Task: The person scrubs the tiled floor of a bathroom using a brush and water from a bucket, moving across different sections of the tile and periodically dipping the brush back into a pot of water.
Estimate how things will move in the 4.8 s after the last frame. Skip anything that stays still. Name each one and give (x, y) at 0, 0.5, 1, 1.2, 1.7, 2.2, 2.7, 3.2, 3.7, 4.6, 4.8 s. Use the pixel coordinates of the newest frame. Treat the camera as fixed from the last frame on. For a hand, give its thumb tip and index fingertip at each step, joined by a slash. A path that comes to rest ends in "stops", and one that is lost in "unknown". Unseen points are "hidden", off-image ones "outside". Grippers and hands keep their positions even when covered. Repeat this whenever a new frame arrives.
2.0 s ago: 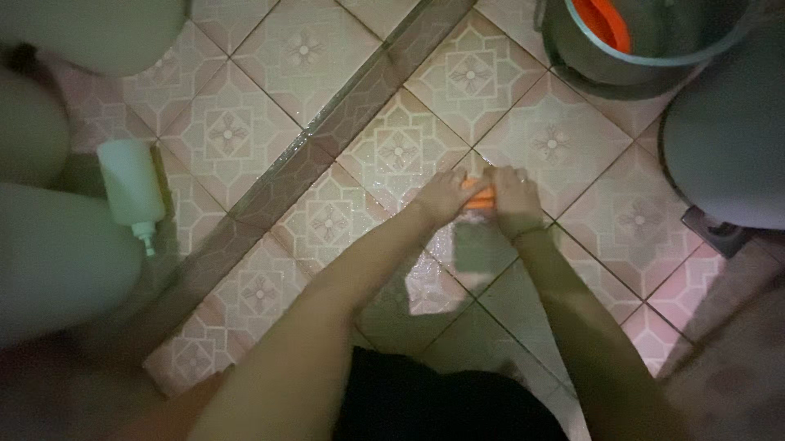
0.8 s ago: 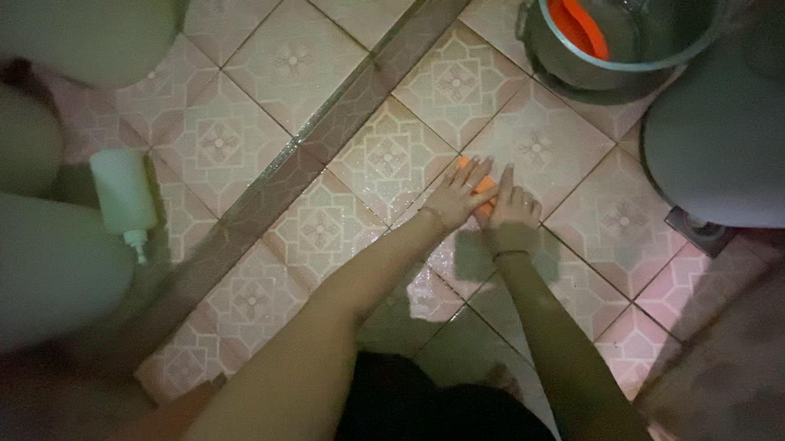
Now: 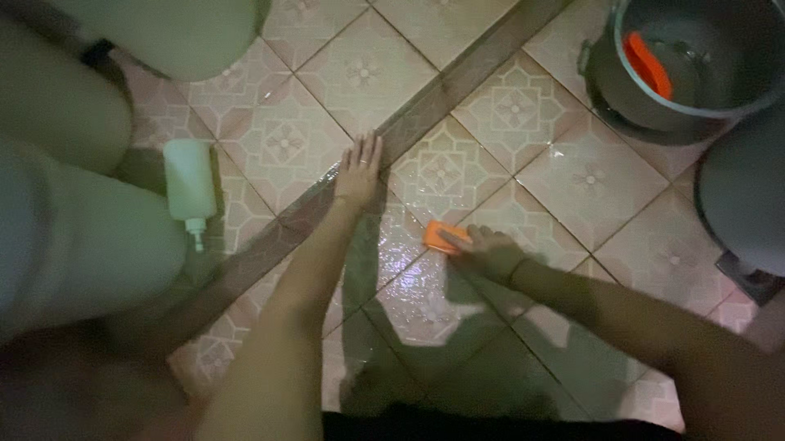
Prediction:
orange scrub brush: (450, 239) (464, 166) (444, 159) (402, 208) (428, 148) (406, 162) (401, 173) (410, 156) (363, 219) (412, 208) (414, 210)
left hand: (378, 175)/(376, 137) (384, 166)/(380, 119) (385, 174)/(382, 118) (386, 168)/(383, 117) (382, 165)/(383, 121) (378, 161)/(379, 126) (376, 164)/(380, 126) (355, 167)/(360, 136) (350, 172)/(355, 136) (356, 174)/(354, 134) (359, 171)/(352, 132)
right hand: (461, 254)/(442, 229) (469, 185)/(463, 157) (451, 179)/(442, 149) (415, 224)/(388, 196) (434, 167)/(427, 138) (414, 181)/(402, 153) (412, 198)/(393, 165) (416, 177)/(404, 141) (365, 232)/(352, 213) (426, 232)/(408, 201) (428, 231)/(407, 202)

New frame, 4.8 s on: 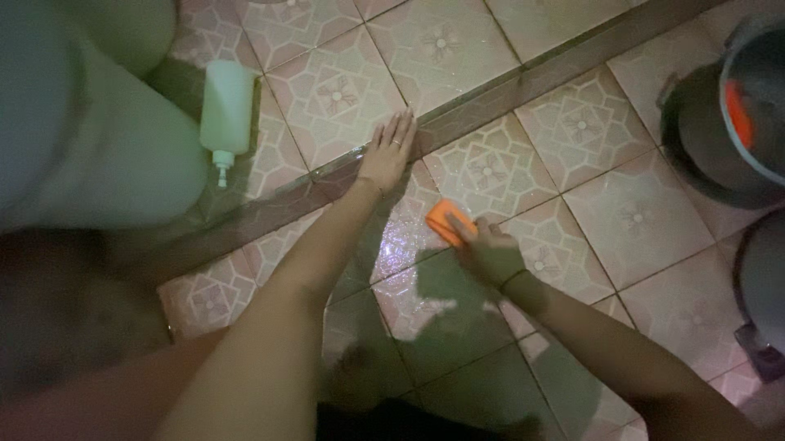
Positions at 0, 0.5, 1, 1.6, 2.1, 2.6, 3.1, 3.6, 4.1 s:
orange scrub brush: (453, 224) (519, 171) (459, 199) (468, 177) (516, 172) (460, 219) (569, 190) (492, 198) (530, 218)
left hand: (405, 160)/(413, 116) (410, 162)/(418, 111) (407, 162)/(418, 110) (409, 161)/(417, 110) (409, 160)/(415, 109) (407, 159)/(412, 108) (412, 163)/(413, 110) (410, 157)/(415, 114) (416, 184)/(415, 120)
right hand: (459, 250)/(449, 214) (517, 202)/(531, 159) (461, 220)/(458, 188) (468, 205)/(467, 164) (507, 201)/(520, 159) (462, 246)/(457, 208) (550, 218)/(581, 175) (488, 222)/(492, 183) (511, 238)/(538, 199)

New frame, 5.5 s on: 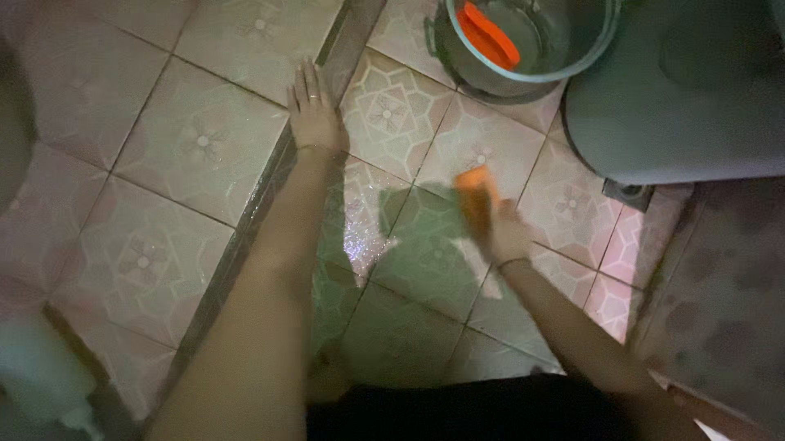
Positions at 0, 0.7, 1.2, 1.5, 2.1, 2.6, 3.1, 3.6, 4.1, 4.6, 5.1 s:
orange scrub brush: (478, 196) (469, 224) (556, 209) (541, 184) (476, 181) (591, 195) (483, 204) (597, 216) (533, 220) (513, 219) (585, 223)
left hand: (332, 120)/(315, 66) (342, 111)/(322, 61) (329, 103)/(309, 58) (346, 112)/(333, 66) (351, 126)/(344, 76) (430, 159)/(451, 135) (466, 175)/(490, 147) (461, 170)/(489, 147) (464, 173)/(492, 149) (468, 185)/(497, 151) (493, 186)/(524, 166)
right hand: (470, 219)/(489, 186) (463, 251)/(487, 216) (524, 224)/(572, 193) (522, 205)/(556, 168) (466, 205)/(483, 167) (555, 212)/(609, 181) (476, 228)/(496, 191) (567, 233)/(618, 203) (518, 243)/(546, 209) (499, 243)/(527, 209) (559, 241)/(604, 209)

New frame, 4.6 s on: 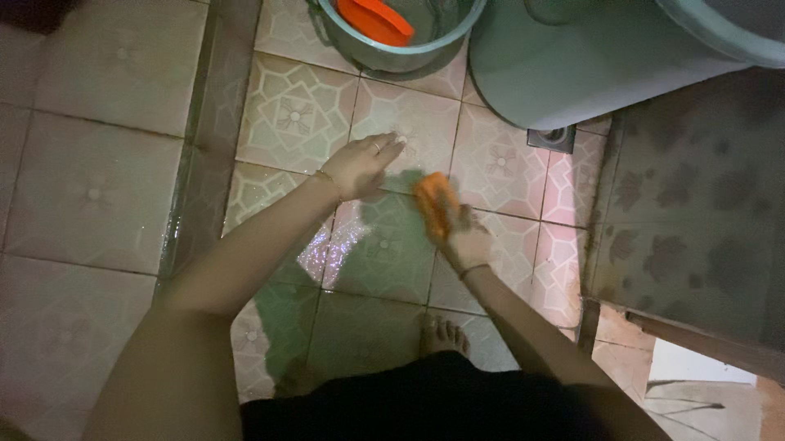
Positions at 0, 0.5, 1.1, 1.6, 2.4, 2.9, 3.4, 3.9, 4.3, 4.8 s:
orange scrub brush: (438, 203) (506, 192) (465, 178) (561, 183) (509, 225) (551, 236) (521, 205) (598, 253) (469, 222) (581, 201)
left hand: (380, 181)/(400, 141) (405, 177)/(429, 151) (450, 195)/(460, 157) (470, 190)/(500, 165) (471, 218)/(500, 209) (474, 211)/(511, 210) (488, 208)/(536, 210) (478, 213)/(527, 211) (480, 219)/(528, 206) (490, 215)/(537, 207)
right hand: (431, 230)/(448, 191) (487, 215)/(520, 175) (456, 202)/(471, 164) (534, 201)/(567, 163) (486, 240)/(516, 211) (521, 245)/(566, 222) (495, 226)/(525, 201) (572, 255)/(608, 223) (445, 234)/(454, 224) (555, 207)/(583, 175)

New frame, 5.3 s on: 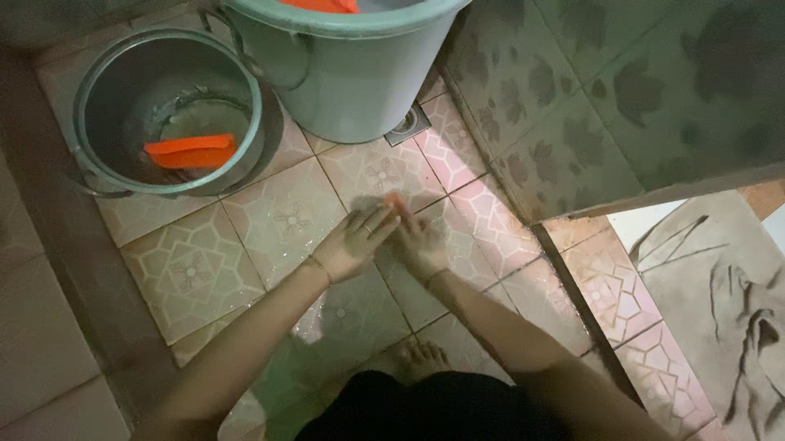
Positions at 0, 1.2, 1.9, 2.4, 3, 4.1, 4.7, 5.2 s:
orange scrub brush: (399, 214) (479, 186) (477, 175) (503, 218) (471, 183) (425, 144) (381, 165) (339, 191)
left hand: (368, 248)/(394, 215) (359, 250)/(386, 219) (356, 249)/(386, 217) (358, 250)/(385, 219) (362, 254)/(384, 218) (344, 249)/(372, 219) (340, 246)/(362, 214) (334, 245)/(348, 206)
right hand: (399, 247)/(401, 213) (459, 206)/(465, 168) (464, 199)/(476, 158) (484, 233)/(490, 199) (458, 201)/(469, 166) (427, 169)/(423, 132) (376, 185)/(375, 150) (344, 216)/(352, 186)

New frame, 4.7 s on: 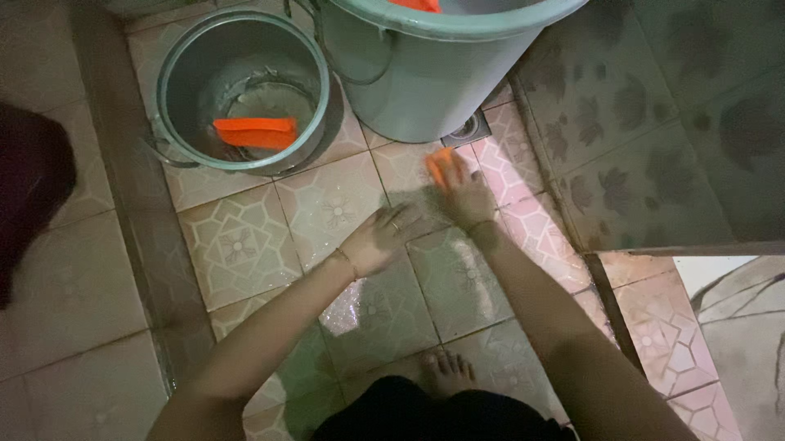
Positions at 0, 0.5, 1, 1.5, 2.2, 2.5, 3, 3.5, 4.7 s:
orange scrub brush: (445, 172) (397, 190) (456, 171) (369, 206) (391, 183) (339, 208) (299, 220) (264, 240) (192, 295)
left hand: (392, 246)/(420, 219) (388, 245)/(408, 209) (384, 244)/(399, 206) (371, 240)/(384, 204) (317, 245)/(332, 213) (280, 254)/(287, 214) (186, 279)/(175, 236) (139, 299)/(123, 265) (127, 303)/(95, 268)
right hand: (436, 191)/(442, 155) (397, 216)/(410, 187) (448, 189)/(453, 155) (377, 232)/(378, 206) (380, 202)/(388, 172) (346, 229)/(334, 202) (303, 239)/(301, 223) (281, 251)/(265, 240) (226, 291)/(176, 295)

